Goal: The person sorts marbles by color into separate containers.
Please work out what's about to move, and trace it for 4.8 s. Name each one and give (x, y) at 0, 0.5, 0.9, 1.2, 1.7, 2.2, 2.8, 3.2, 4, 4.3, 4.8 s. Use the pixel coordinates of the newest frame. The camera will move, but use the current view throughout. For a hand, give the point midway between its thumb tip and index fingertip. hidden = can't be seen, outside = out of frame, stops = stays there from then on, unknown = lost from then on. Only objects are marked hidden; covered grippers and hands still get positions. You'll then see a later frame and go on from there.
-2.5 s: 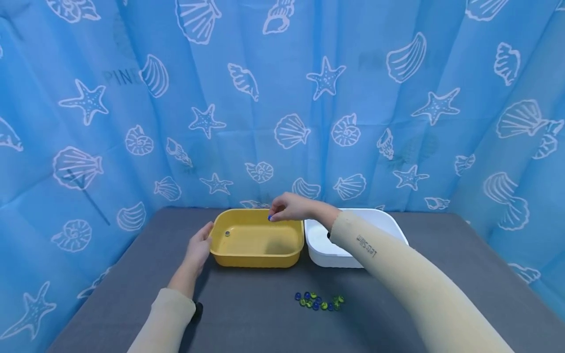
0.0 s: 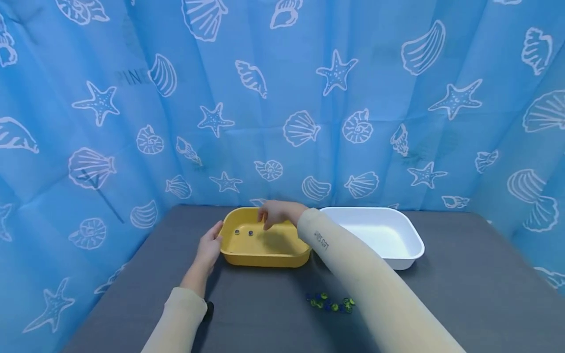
blue glass marble: (317, 296) (317, 296) (317, 296) (317, 296) (317, 296) (317, 296) (316, 294) (316, 295) (316, 291) (314, 289) (312, 284)
right hand: (266, 226) (286, 230) (300, 257) (306, 265) (319, 286) (321, 292) (322, 296) (323, 297) (322, 291) (321, 291) (320, 285)

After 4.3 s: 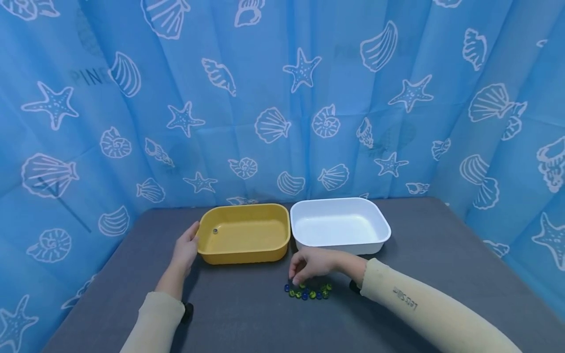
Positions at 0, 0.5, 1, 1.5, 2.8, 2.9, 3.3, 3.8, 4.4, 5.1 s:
blue glass marble: (291, 280) (289, 275) (284, 264) (278, 258) (282, 257) (283, 257) (279, 243) (263, 225) (254, 220) (247, 211)
right hand: (297, 281) (296, 275) (291, 265) (284, 257) (285, 257) (285, 257) (280, 243) (267, 223) (255, 219) (243, 215)

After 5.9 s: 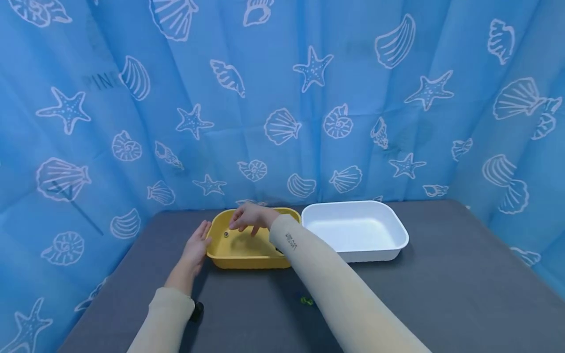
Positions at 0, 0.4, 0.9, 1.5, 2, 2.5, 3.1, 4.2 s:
blue glass marble: (230, 227) (244, 247) (238, 250) (238, 250) (238, 250) (238, 250) (238, 250) hidden
right hand: (236, 228) (249, 248) (252, 235) (279, 241) (308, 276) (322, 280) (326, 278) (325, 292)

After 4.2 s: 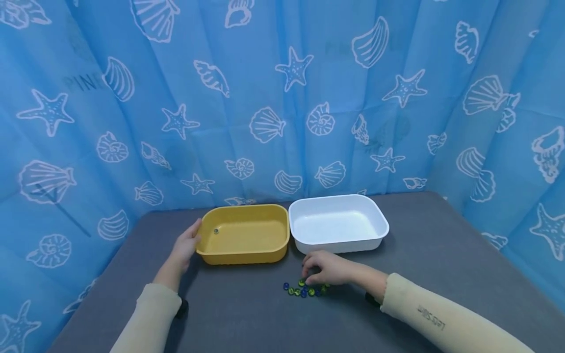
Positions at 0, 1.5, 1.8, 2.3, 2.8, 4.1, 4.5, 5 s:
blue glass marble: (318, 291) (318, 291) (318, 291) (318, 291) (319, 293) (307, 277) (299, 261) (280, 233)
right hand: (310, 282) (310, 286) (311, 284) (322, 290) (322, 295) (311, 279) (303, 264) (283, 235)

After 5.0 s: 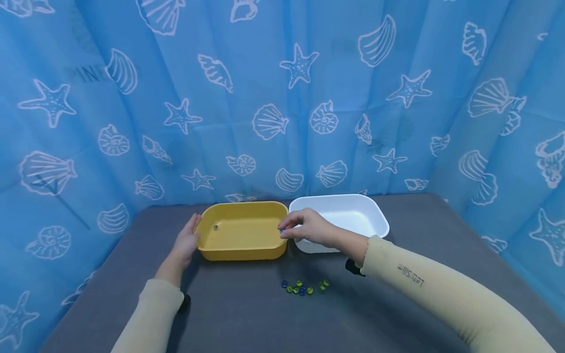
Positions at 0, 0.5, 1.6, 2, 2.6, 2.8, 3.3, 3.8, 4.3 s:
blue glass marble: (281, 231) (263, 213) (226, 199) (222, 200) (221, 220) (226, 225) (230, 226) (220, 229) (220, 229)
right hand: (284, 233) (268, 213) (236, 198) (231, 202) (231, 227) (234, 233) (237, 241) (239, 234) (247, 228)

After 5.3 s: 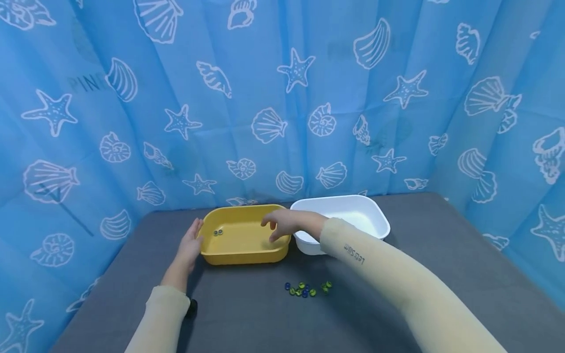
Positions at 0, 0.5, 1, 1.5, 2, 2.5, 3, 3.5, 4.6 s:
blue glass marble: (307, 287) (307, 287) (307, 287) (307, 287) (307, 287) (305, 286) (304, 286) (304, 285) (297, 266)
right hand: (271, 233) (274, 242) (294, 266) (310, 284) (311, 285) (310, 286) (308, 287) (308, 287) (303, 266)

